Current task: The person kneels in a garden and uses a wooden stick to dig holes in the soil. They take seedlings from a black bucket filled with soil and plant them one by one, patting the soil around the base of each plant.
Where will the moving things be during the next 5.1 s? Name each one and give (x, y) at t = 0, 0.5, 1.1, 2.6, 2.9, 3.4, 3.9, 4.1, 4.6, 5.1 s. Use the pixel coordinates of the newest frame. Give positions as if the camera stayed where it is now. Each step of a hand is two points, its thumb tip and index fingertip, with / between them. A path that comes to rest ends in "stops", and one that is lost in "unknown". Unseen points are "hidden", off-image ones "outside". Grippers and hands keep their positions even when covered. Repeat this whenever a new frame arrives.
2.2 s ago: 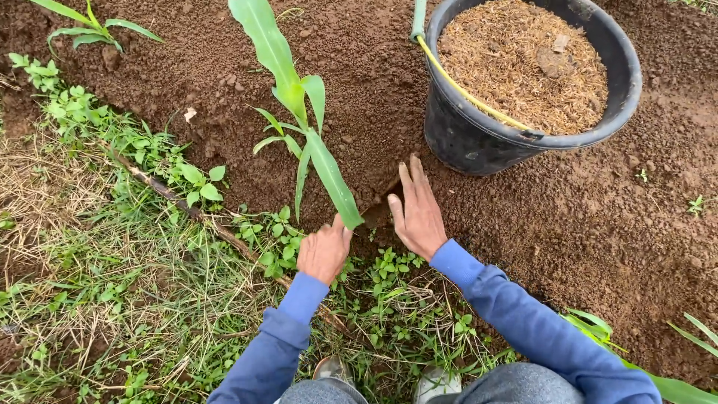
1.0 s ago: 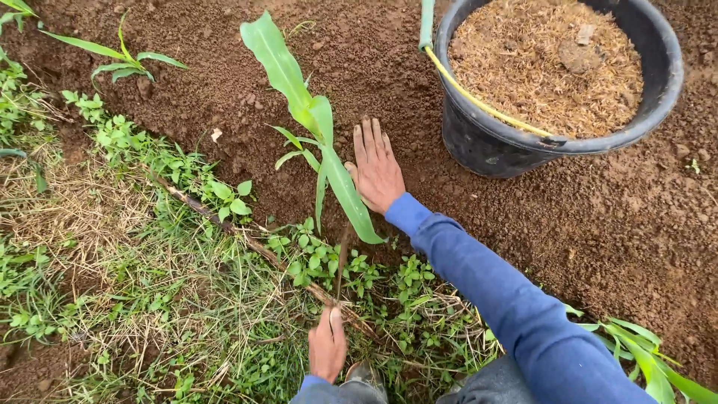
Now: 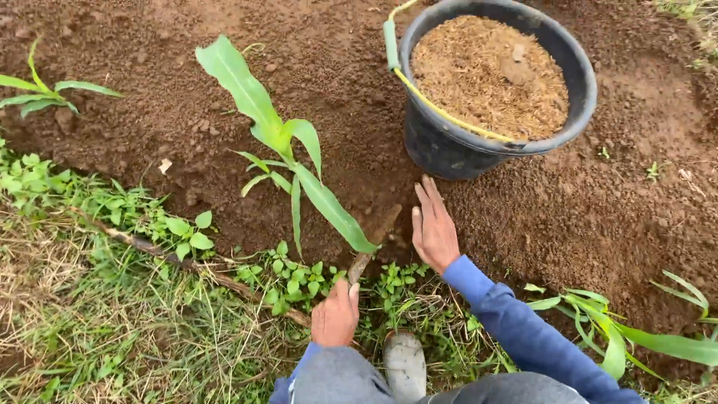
rusty knife with wooden handle: (368, 249) (369, 216) (368, 221) (287, 299) (189, 220) (240, 144) (240, 145) (246, 155) (271, 122) (249, 137)
left hand: (356, 289)/(343, 293) (379, 222)/(362, 243) (360, 246)/(362, 271) (274, 344)/(283, 361) (205, 257)/(214, 263) (248, 174)/(248, 185) (241, 157)/(236, 171) (247, 168)/(239, 182) (257, 153)/(250, 166) (251, 154)/(249, 168)
right hand: (413, 210)/(417, 185) (384, 203)/(386, 175) (386, 215)/(388, 188) (323, 168)/(329, 137) (307, 169)/(323, 133) (311, 159)/(315, 127) (315, 160)/(315, 130) (315, 159)/(313, 131) (313, 163)/(313, 132) (295, 151)/(294, 130)

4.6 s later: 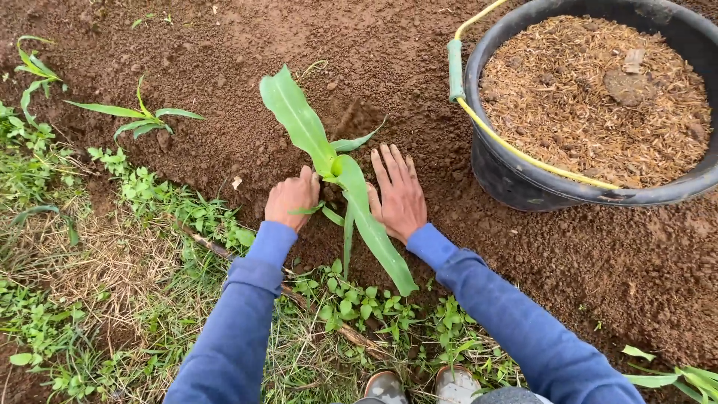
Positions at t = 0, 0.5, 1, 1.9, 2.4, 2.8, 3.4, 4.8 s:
rusty knife with wooden handle: (330, 141) (308, 157) (309, 162) (320, 186) (312, 182) (288, 234) (302, 252) (314, 199)
left hand: (314, 174)/(308, 186) (309, 175)/(308, 187) (311, 180)/(311, 193) (322, 205)/(319, 213) (316, 208)/(309, 213) (309, 258)/(302, 258) (329, 270)/(310, 268) (323, 240)/(325, 239)
right hand: (370, 185)/(371, 152) (351, 174)/(351, 152) (349, 178)/(353, 151) (356, 175)/(351, 156) (369, 172)/(360, 153) (399, 203)/(396, 174) (378, 198)/(387, 168) (383, 215)/(364, 175)

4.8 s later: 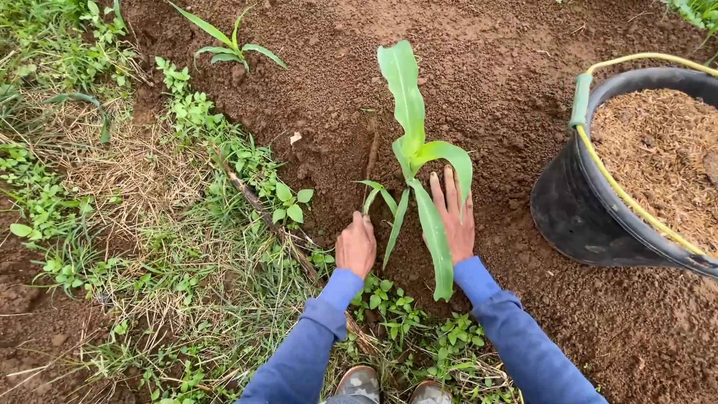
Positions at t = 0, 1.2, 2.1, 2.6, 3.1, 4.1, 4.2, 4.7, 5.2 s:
rusty knife with wooden handle: (369, 180) (389, 219) (376, 225) (395, 228) (336, 171) (384, 223) (377, 221) (386, 229) (303, 251)
left hand: (365, 220)/(364, 220) (424, 236)/(420, 245) (411, 259)/(378, 237) (421, 256)/(400, 235) (330, 214)/(329, 192) (406, 260)/(384, 234) (400, 249)/(379, 232) (406, 258)/(381, 234) (337, 289)/(293, 272)
right hand: (431, 216)/(432, 172) (432, 215)/(438, 178) (423, 216)/(445, 174) (406, 215)/(443, 166) (417, 215)/(446, 172) (425, 206)/(445, 174) (425, 206)/(446, 174) (421, 206)/(449, 172) (662, 278)/(597, 247)

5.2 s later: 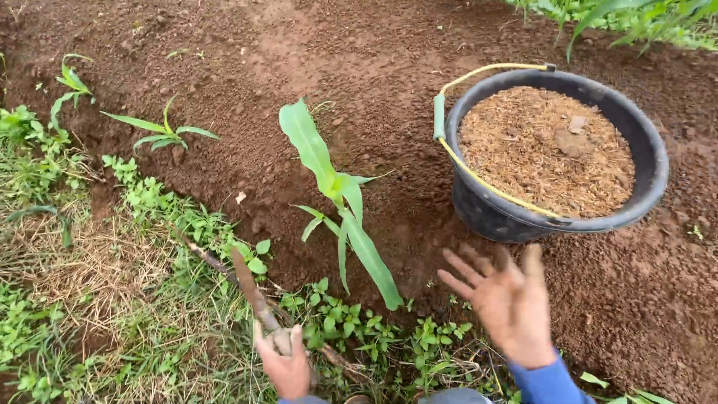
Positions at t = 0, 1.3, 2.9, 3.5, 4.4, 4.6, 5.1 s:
rusty knife with wooden handle: (259, 303) (100, 279) (161, 295) (140, 278) (101, 199) (121, 185) (101, 170)
black bucket with yellow handle: (552, 155) (344, 114) (221, 39) stops
small green weed sprig: (323, 105) (323, 105) (323, 105) (320, 91) hidden hidden hidden
left hand: (298, 329)/(255, 325) (113, 299)/(95, 296) (164, 315)/(150, 323) (139, 296)/(133, 308) (84, 239)/(96, 236) (110, 210)/(121, 205) (89, 191)/(108, 187)
right hand: (531, 244)/(497, 229) (295, 108)/(291, 113) (306, 130)/(311, 146) (302, 85)/(303, 82) (179, 142)/(175, 137) (172, 127)/(167, 111) (166, 153)/(157, 137)

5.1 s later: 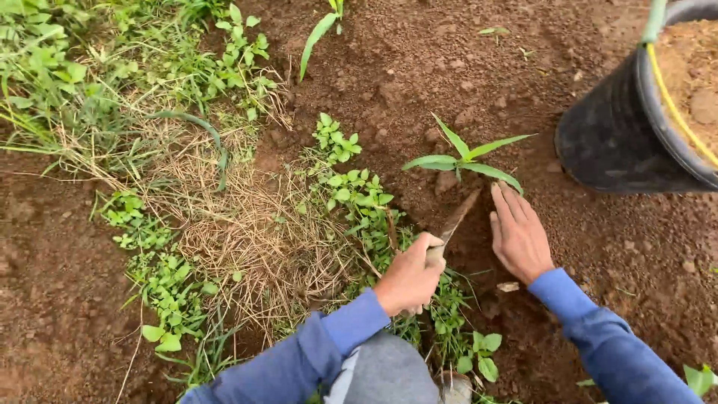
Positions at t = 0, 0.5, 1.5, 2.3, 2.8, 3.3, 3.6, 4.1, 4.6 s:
rusty knife with wooden handle: (448, 231) (478, 209) (478, 229) (387, 276) hidden hidden hidden hidden (310, 248)
black bucket with yellow handle: (651, 107) (651, 107) (651, 107) (651, 107) (702, 111) (684, 100) (706, 111) stops
left hand: (437, 267)/(437, 250) (478, 227)/(469, 226) (469, 260)/(452, 241) (368, 294)/(367, 291) unknown
right hand: (492, 214)/(492, 186) (504, 197)/(498, 167) (481, 222)/(481, 200) (458, 196)/(473, 192) outside outside (638, 163)/(647, 147) (482, 191)/(483, 172) (478, 184)/(476, 185)

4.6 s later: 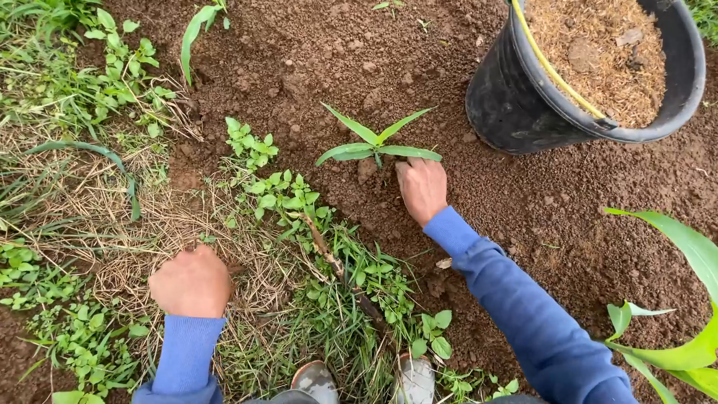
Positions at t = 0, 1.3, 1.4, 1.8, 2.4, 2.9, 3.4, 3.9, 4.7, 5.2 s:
rusty knife with wooden handle: (233, 270) (234, 275) hidden hidden hidden hidden hidden hidden (224, 281) (221, 161)
left hand: (203, 269)/(204, 287) (205, 264)/(204, 283) (205, 265)/(203, 285) (208, 262)/(208, 287) (208, 263)/(206, 287) (207, 263)/(207, 288) (208, 268)/(206, 296) (204, 273)/(204, 288) (202, 289)/(194, 304) (220, 232)/(217, 218)
right hand: (402, 169)/(402, 169) (377, 192)/(378, 174) (380, 193)/(386, 173) (405, 152)/(417, 161) (407, 148)/(414, 157) (410, 162)/(404, 148) (385, 178)/(397, 145) (371, 194)/(360, 179) (376, 191)/(405, 150) (380, 176)/(405, 134)

